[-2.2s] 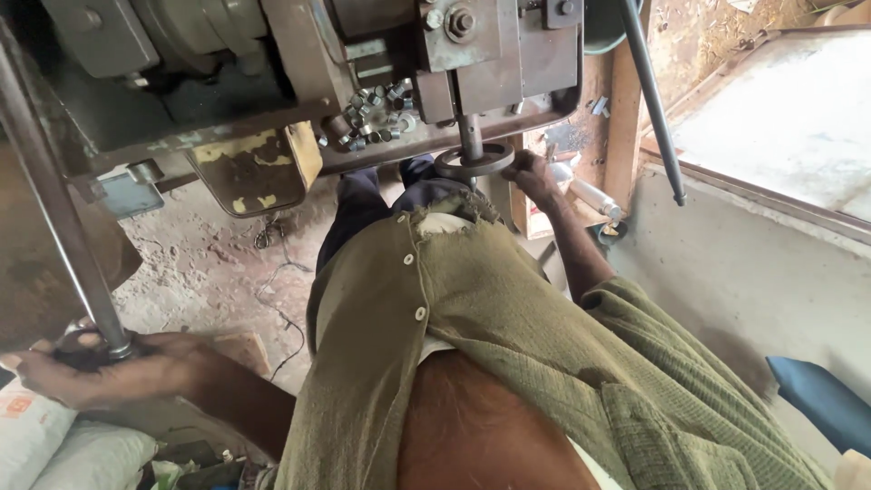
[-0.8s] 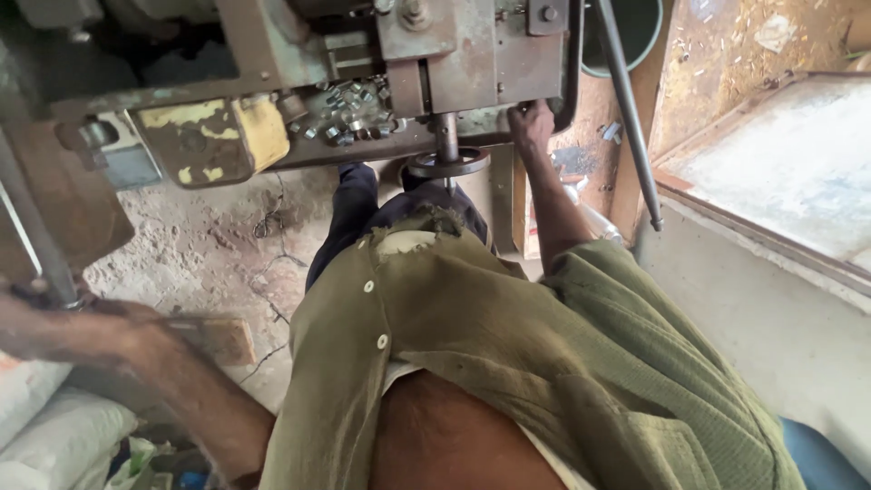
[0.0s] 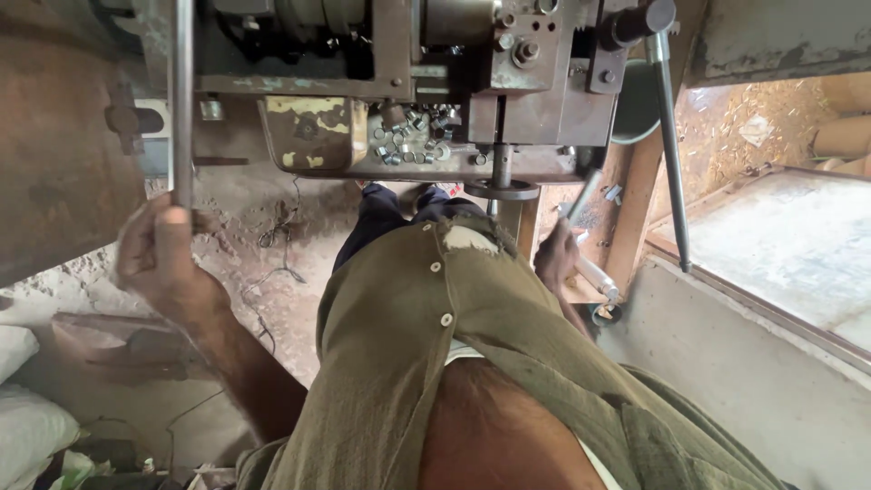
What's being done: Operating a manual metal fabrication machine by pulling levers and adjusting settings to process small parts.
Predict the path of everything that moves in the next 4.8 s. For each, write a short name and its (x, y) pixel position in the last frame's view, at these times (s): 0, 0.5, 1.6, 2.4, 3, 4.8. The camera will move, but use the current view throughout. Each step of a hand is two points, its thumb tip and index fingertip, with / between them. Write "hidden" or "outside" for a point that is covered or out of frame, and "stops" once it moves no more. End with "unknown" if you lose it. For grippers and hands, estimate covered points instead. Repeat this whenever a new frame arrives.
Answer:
long steel lever with knob end: (181, 109) (223, 106) (318, 85) (311, 62) (317, 73) (322, 79)
shiny metal stock tube: (582, 199) (500, 113) outside hidden hidden hidden
left hand: (158, 219)/(160, 206) (236, 217)/(219, 191) outside outside outside unknown
right hand: (564, 220)/(551, 238) (512, 172)/(504, 148) (310, 292)/(303, 240) (314, 288)/(285, 229) (314, 296)/(288, 236) (310, 298)/(283, 236)

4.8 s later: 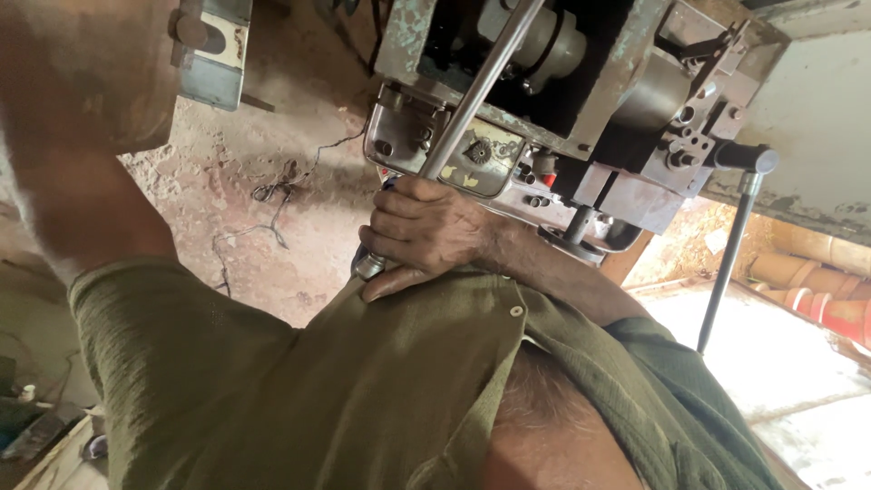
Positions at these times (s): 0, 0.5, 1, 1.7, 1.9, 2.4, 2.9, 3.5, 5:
long steel lever with knob end: (468, 106) (454, 110) (456, 92) (406, 89) (365, 81) (342, 89) (349, 91) (339, 85) (291, 60)
round metal handwheel: (572, 245) (572, 245) (572, 245) (572, 245) (561, 255) (512, 257) (517, 259) (520, 263) (530, 270)
right hand: (369, 296)/(368, 229) (367, 291)/(384, 235) (374, 293)/(389, 240) (463, 234)/(458, 222) (553, 272)/(551, 268) (512, 273)/(513, 261) (503, 262)/(498, 249) (508, 259)/(502, 252) (529, 293)/(521, 288)

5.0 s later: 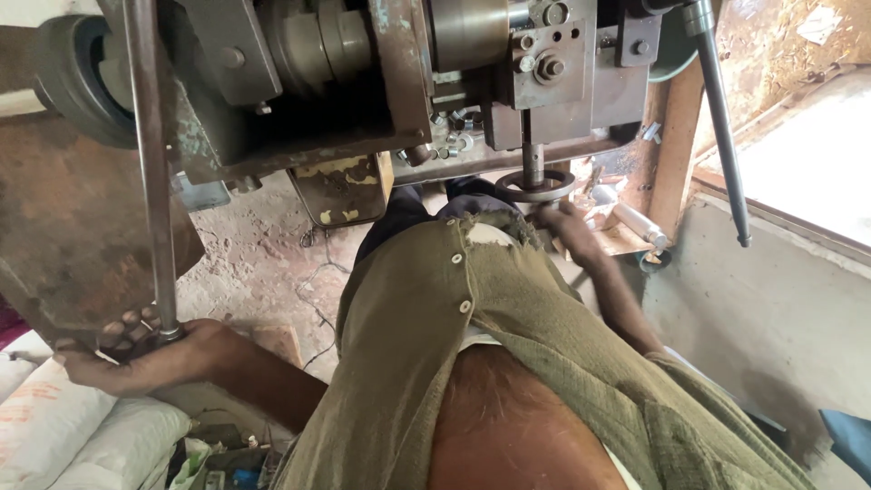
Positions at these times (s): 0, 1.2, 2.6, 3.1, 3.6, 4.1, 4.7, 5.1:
long steel lever with knob end: (152, 161) (155, 174) (164, 179) (160, 175) (150, 178) (154, 175) stops
left hand: (65, 374)/(57, 336) (77, 380)/(56, 340) (77, 380)/(61, 339) (108, 368)/(87, 336) (61, 370)/(44, 335) (67, 374)/(42, 341) (73, 373)/(51, 339) (80, 372)/(58, 335)
right hand: (533, 213)/(529, 210) (555, 201)/(556, 197) (526, 207)/(512, 205) (514, 220)/(510, 195) (525, 212)/(517, 203) (543, 202)/(530, 207) (598, 179)/(560, 206) (588, 183)/(548, 199)

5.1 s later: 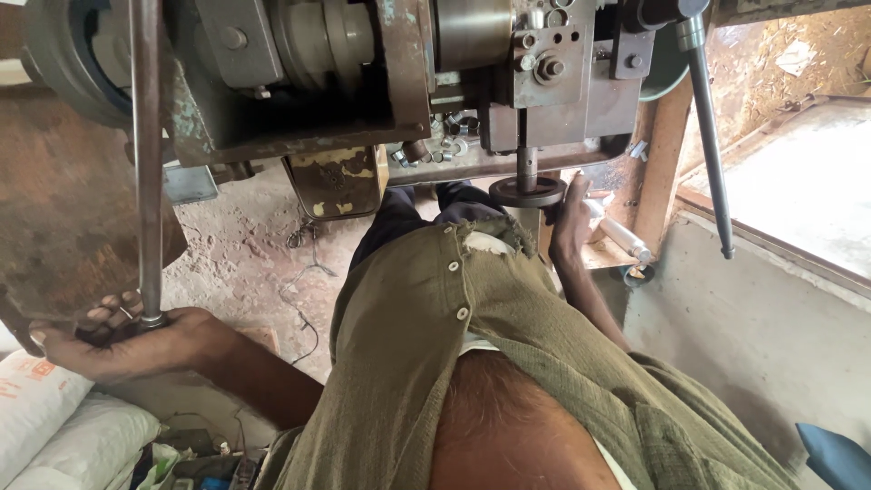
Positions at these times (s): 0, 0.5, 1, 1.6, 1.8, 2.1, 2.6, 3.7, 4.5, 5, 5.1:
right hand: (585, 182)/(544, 197) (537, 203)/(532, 210) (495, 202)/(487, 193) (527, 199)/(514, 200) (579, 180)/(545, 185) (590, 178)/(543, 191) (556, 187)/(528, 196) (524, 204)/(518, 195) (596, 175)/(553, 191) (595, 176)/(550, 188) (572, 181)/(540, 195)

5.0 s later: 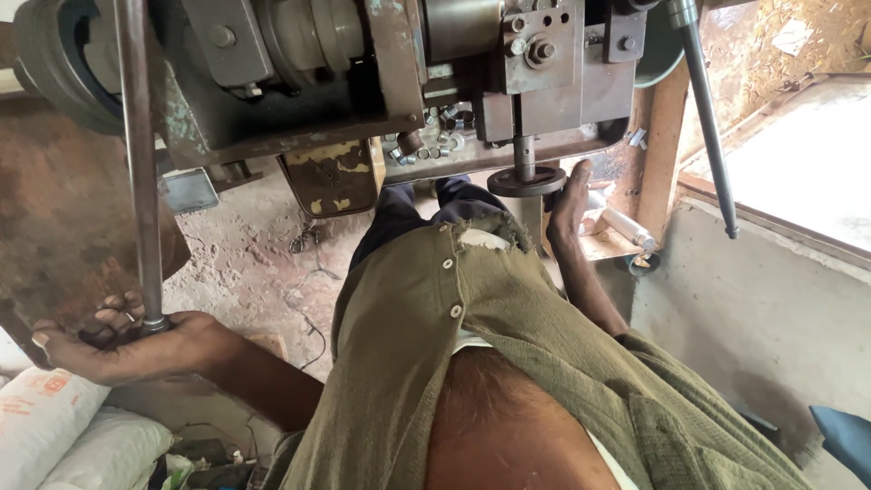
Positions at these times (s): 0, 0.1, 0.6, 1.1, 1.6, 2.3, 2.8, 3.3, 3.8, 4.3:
long steel lever with knob end: (142, 158) (141, 157) (140, 157) (126, 163) (134, 163) (128, 164) (166, 172) (186, 173) (166, 174) (168, 176)
left hand: (69, 359)/(40, 318) (62, 357)/(39, 314) (67, 355)/(40, 313) (40, 362)/(14, 325) (34, 352)/(30, 314) (23, 348)/(21, 309) (95, 344)/(107, 311) (156, 309)/(108, 317) (87, 348)/(109, 311) (100, 340)/(109, 314)
right hand: (591, 169)/(547, 183) (567, 175)/(537, 190) (535, 207)/(525, 210) (493, 206)/(480, 197) (514, 204)/(511, 204) (585, 168)/(544, 189) (517, 180)/(515, 181) (519, 188)/(515, 178) (545, 191)/(537, 185) (595, 166)/(558, 174)

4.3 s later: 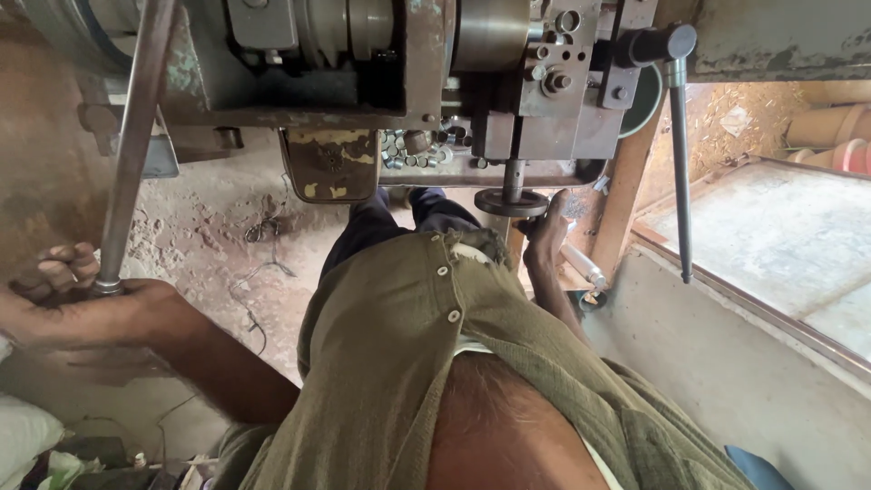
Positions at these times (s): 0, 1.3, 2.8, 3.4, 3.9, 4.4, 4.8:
long steel lever with knob end: (133, 139) (155, 142) (134, 145) (135, 147) (159, 145) (129, 142) (136, 145)
left hand: (20, 307)/(35, 279) (94, 271)/(21, 303) (35, 327)/(5, 293) (50, 314)/outside (76, 293)/(23, 300) (1, 330)/outside (15, 334)/outside
right hand: (562, 196)/(526, 200) (500, 226)/(496, 218) (573, 205)/(526, 211) (495, 214)/(493, 214) (492, 217)/(474, 203) (491, 218)/(491, 211) (564, 205)/(526, 210)

